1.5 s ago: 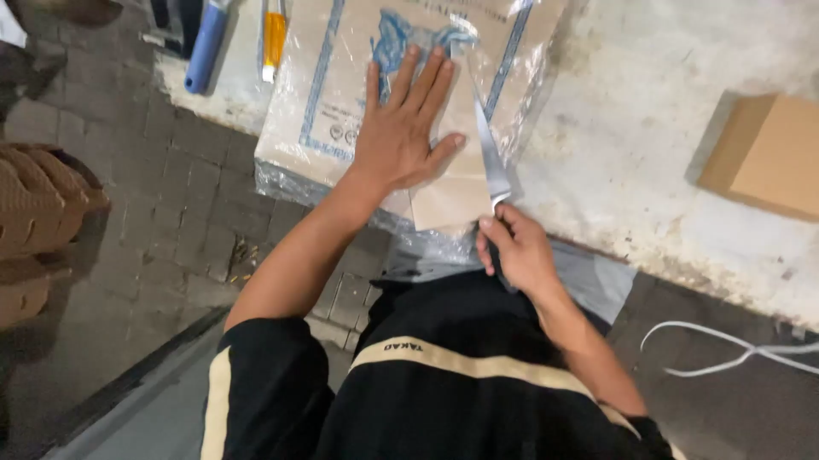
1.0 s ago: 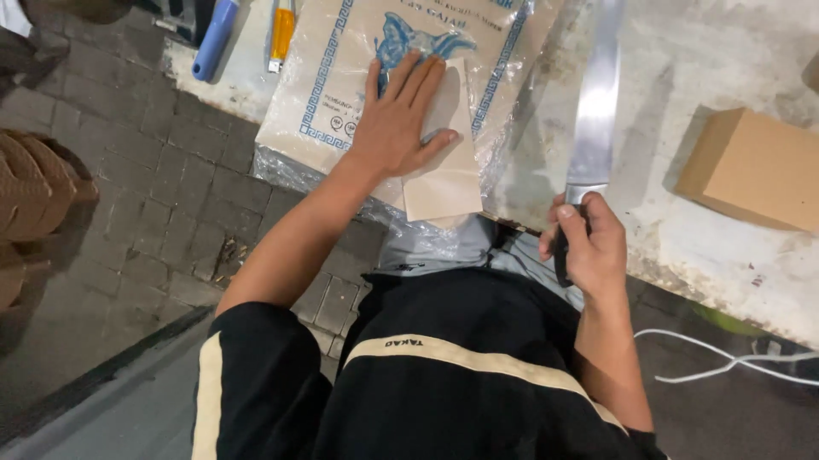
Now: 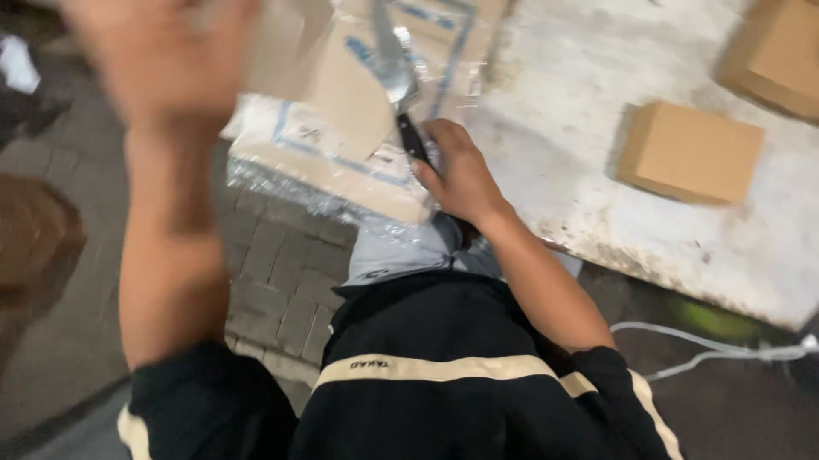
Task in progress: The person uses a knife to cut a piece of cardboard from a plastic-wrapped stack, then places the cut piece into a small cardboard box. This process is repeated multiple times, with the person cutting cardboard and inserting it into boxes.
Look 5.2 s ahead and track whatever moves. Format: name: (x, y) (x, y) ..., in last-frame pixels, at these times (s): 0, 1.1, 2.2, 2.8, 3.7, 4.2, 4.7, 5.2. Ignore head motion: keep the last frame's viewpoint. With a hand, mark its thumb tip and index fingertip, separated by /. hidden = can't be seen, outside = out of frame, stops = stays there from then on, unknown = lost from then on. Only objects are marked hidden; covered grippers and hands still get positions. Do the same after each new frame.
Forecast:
small brown cardboard box: (691, 153) (605, 182) (586, 160) (603, 138) (575, 166) (581, 161) (585, 162) (564, 175)
brown paper liner sheet: (284, 51) (456, 95) (438, 92) (583, 178) (558, 180) (556, 180) (556, 180) hidden
left hand: outside (598, 207)/(618, 164) (403, 49)/(405, 47) (535, 146)/(529, 128) (512, 226)/(499, 188) (561, 120)/(543, 81) (544, 117)/(582, 46) (524, 220)/(538, 198)
right hand: (415, 164)/(424, 123) (595, 216)/(704, 198) (610, 231)/(630, 198) (637, 203)/(674, 188) (587, 217)/(595, 192) (585, 207)/(604, 196) (582, 223)/(668, 191) (574, 230)/(649, 193)

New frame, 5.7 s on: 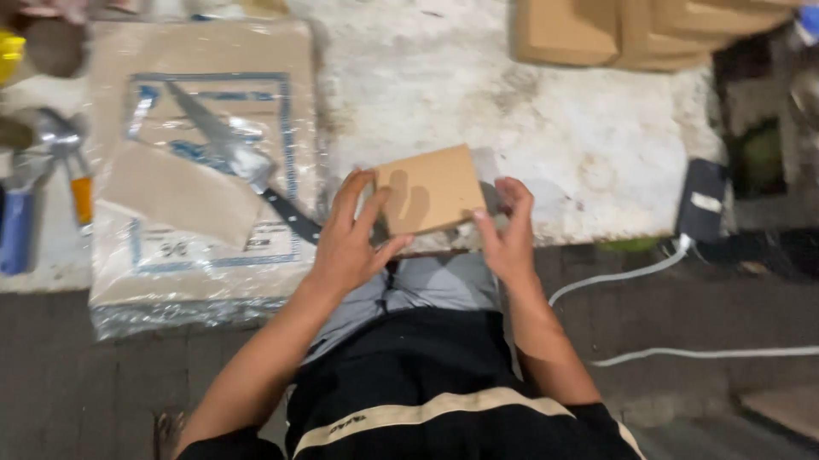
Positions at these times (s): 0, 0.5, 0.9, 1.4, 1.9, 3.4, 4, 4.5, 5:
kitchen knife with black handle: (246, 164) (246, 164) (246, 164) (246, 164) (252, 166) (408, 187) (405, 222) (404, 264) (330, 248)
small brown cardboard box: (427, 189) (418, 28) outside hidden hidden hidden hidden hidden hidden
brown paper liner sheet: (179, 194) (179, 194) (160, 195) (148, 235) (161, 243) (245, 190) (227, 184) (247, 212) (230, 209)
left hand: (410, 231)/(388, 191) (359, 227)/(318, 176) (243, 259)/(210, 235) (248, 257)/(211, 241) (220, 269)/(223, 270) (189, 240)/(196, 220) (210, 200)/(219, 214) (208, 215)/(220, 217) (257, 212)/(243, 181)
right hand: (477, 212)/(509, 181) (464, 60)/(480, 44) outside (403, 88)/(400, 70) (282, 262)/(274, 211) (427, 261)/(429, 235) (429, 281)/(428, 252) (452, 311)/(442, 282) (369, 311)/(362, 276)

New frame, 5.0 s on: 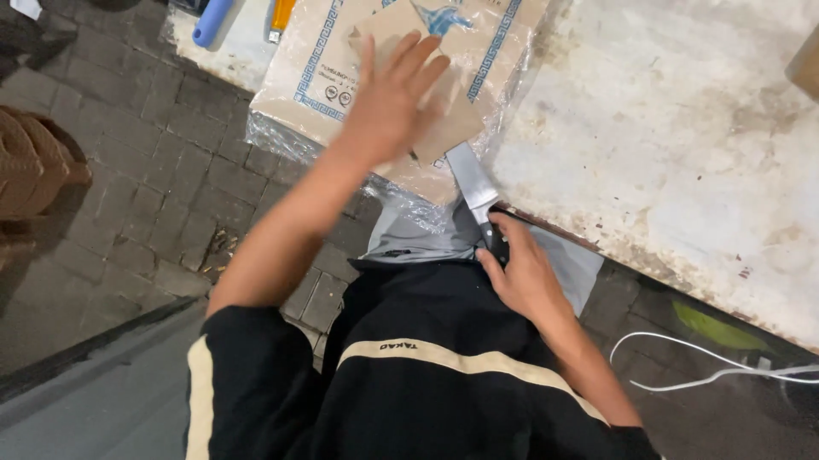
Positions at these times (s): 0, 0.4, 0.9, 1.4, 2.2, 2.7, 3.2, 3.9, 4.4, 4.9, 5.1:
kitchen knife with black handle: (468, 172) (465, 160) (480, 155) (487, 154) (479, 187) (482, 154) (482, 136) (454, 4) (433, 4) stops
small brown cardboard box: (806, 64) (806, 64) (806, 64) (806, 64) (806, 64) (806, 64) (806, 64) (806, 64) outside (720, 128) (633, 152)
brown paper liner sheet: (422, 83) (424, 64) (436, 56) (439, 53) (437, 135) (444, 144) (442, 145) (403, 131) (369, 73) (373, 80) (373, 80)
left hand: (444, 100)/(450, 61) (472, 134)/(471, 74) (477, 137)/(479, 72) (474, 139)/(480, 77) (465, 120)/(455, 62) (467, 120)/(456, 59) (465, 121)/(455, 60) (406, 112)/(392, 37) (340, 44)/outside (583, 192)/(662, 124) (572, 168)/(637, 147)
right hand: (482, 252)/(492, 217) (476, 221)/(482, 190) (478, 213)/(490, 186) (485, 207)/(496, 180) (475, 243)/(483, 212) (473, 215)/(485, 185) (480, 204)/(491, 176) (479, 71)/(482, 35) (790, 80)/outside (657, 173)/(676, 147) (661, 219)/(729, 196)

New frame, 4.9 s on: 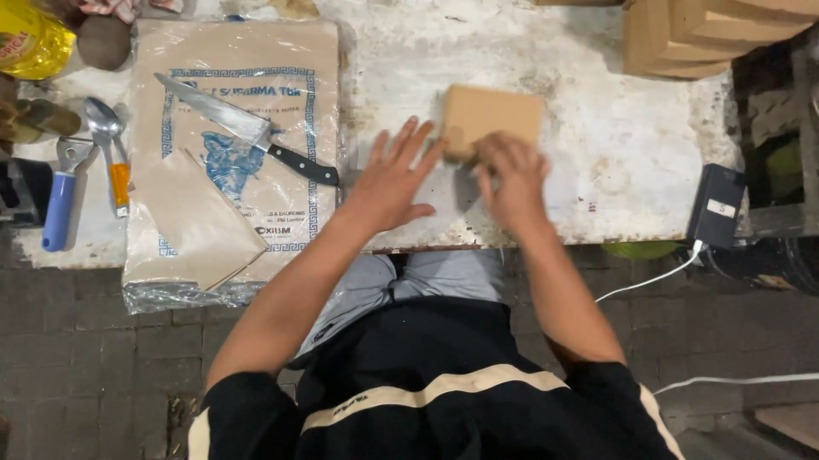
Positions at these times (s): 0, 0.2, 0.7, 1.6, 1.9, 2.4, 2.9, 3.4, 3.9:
small brown cardboard box: (493, 123) (445, 167) (439, 188) (424, 182) (424, 183) (432, 162) (432, 162) (438, 183) (435, 182)
brown paper liner sheet: (198, 220) (198, 220) (198, 220) (180, 231) (161, 217) (436, 220) (447, 204) (440, 206) (433, 210)
left hand: (430, 212)/(446, 142) (418, 197)/(447, 162) (437, 89)/(440, 65) (206, 230)/(156, 242) (136, 245)/(146, 235) (440, 181)/(446, 181) (426, 223)/(418, 195) (399, 248)/(404, 230) (403, 159)/(383, 134)
right hand: (479, 170)/(479, 146) (491, 205)/(518, 168) (481, 222)/(490, 191) (479, 220)/(482, 194) (484, 220)/(491, 194) (493, 211)/(519, 170) (485, 193)/(497, 183) (481, 216)/(479, 196) (472, 231)/(495, 184)

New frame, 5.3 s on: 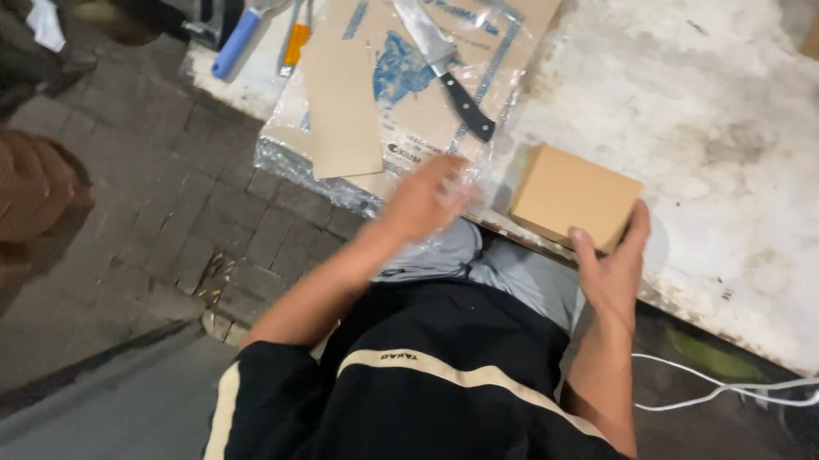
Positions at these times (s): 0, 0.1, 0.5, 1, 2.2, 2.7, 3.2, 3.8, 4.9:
small brown cardboard box: (576, 199) (570, 192) (733, 8) outside hidden hidden hidden hidden hidden
small brown cardboard box: hidden hidden hidden hidden hidden hidden hidden (618, 182) (594, 177)
brown paper liner sheet: (343, 109) (343, 109) (343, 109) (356, 123) (369, 113) (373, 126) stops
left hand: (474, 197)/(467, 162) (528, 247)/(520, 191) (490, 218)/(497, 169) (398, 196)/(392, 161) (316, 116)/(290, 86) (329, 142)/(298, 108) (388, 136)/(372, 111) (560, 260)/(611, 207) (606, 52)/(594, 38)
right hand: (573, 235)/(641, 204) (568, 226)/(632, 194) (759, 66)/(782, 67) outside unknown

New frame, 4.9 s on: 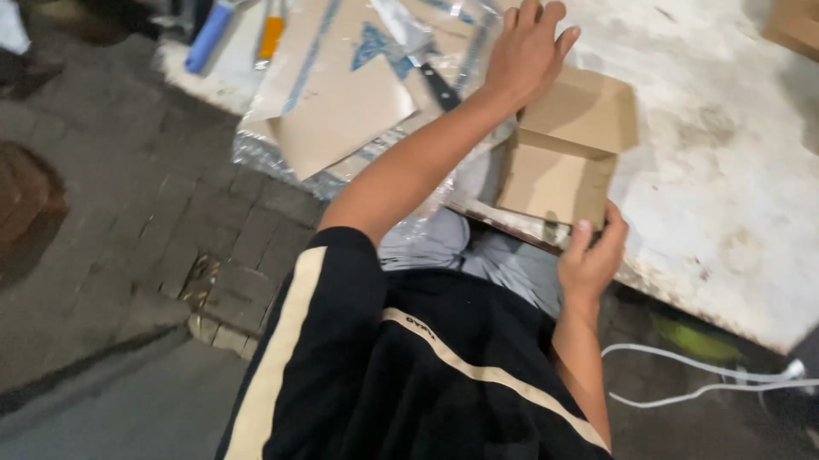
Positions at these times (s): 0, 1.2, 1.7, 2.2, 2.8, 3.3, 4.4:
small brown cardboard box: (563, 160) (595, 113) (575, 149) (564, 154) (568, 154) (578, 165) (560, 170)
brown paper liner sheet: (343, 118) (604, 179) (556, 179) (547, 180) (555, 181) (555, 181) hidden
left hand: (570, 36)/(558, 22) (528, 154)/(526, 135) (520, 171)/(522, 169) (496, 182)/(493, 178) (545, 82)/(508, 65) (513, 130)/(556, 96) (519, 222)/(511, 158)
right hand: (587, 223)/(607, 204) (627, 234)/(680, 197) (595, 206)/(610, 186) (593, 209)/(586, 196) (560, 233)/(651, 204) (579, 223)/(658, 211) (595, 209)/(609, 195)

